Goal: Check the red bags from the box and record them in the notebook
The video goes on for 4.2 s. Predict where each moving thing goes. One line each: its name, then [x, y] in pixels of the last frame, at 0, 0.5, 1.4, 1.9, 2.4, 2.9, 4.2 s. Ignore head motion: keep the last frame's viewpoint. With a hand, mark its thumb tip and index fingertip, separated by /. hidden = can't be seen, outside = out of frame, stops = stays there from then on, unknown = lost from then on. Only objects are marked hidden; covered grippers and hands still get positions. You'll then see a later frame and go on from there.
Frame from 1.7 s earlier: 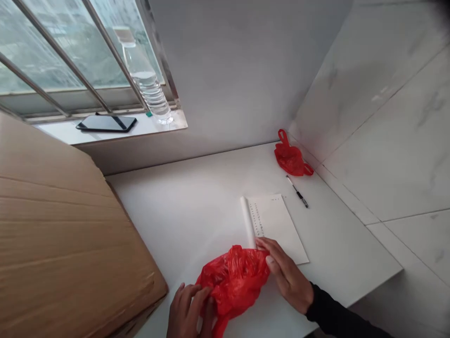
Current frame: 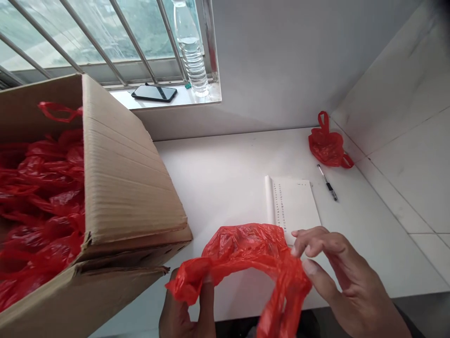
red plastic bag: [246, 253] [238, 260] [242, 249] [236, 256] [235, 260] [242, 247] [233, 250]
right hand: [307, 262]/[304, 262] [260, 271]/[254, 238] unknown

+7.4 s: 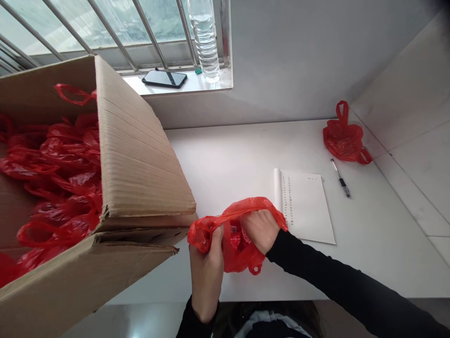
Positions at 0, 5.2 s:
red plastic bag: [238, 234] [265, 250]
right hand: [251, 223]/[247, 231] [256, 230]/[257, 229]

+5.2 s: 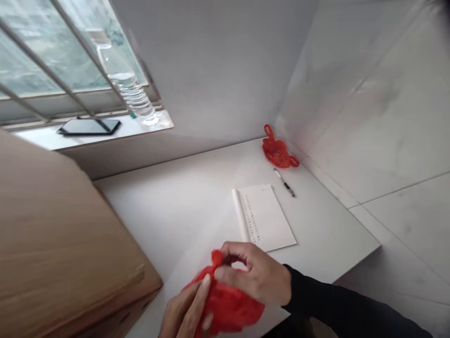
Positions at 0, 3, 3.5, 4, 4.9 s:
red plastic bag: [226, 300] hidden hidden hidden outside
red plastic bag: [277, 152] [271, 142] [246, 193] [200, 272] [198, 295]
right hand: [213, 280]/[218, 276] [270, 139]/[272, 138] [247, 203]/[242, 199] [237, 266]/[224, 269] [231, 291]/[230, 286]

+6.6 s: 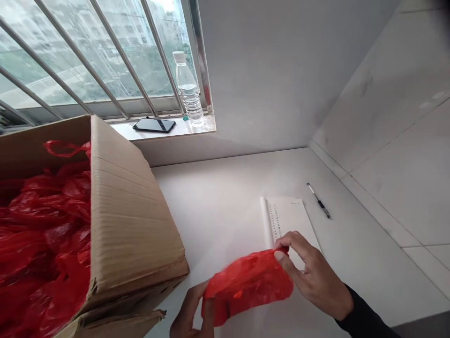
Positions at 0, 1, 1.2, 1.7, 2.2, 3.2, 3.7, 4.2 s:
red plastic bag: [250, 282] [257, 290] [253, 293] [262, 306] [253, 302] [259, 300] [263, 308] [262, 301]
right hand: [279, 255]/[276, 259] [288, 262]/[278, 254] [279, 279]/[276, 275] [271, 286]/[270, 293] [253, 313]/[260, 319] [260, 301]/[247, 281] [250, 275]/[245, 285] [259, 268]/[247, 265]

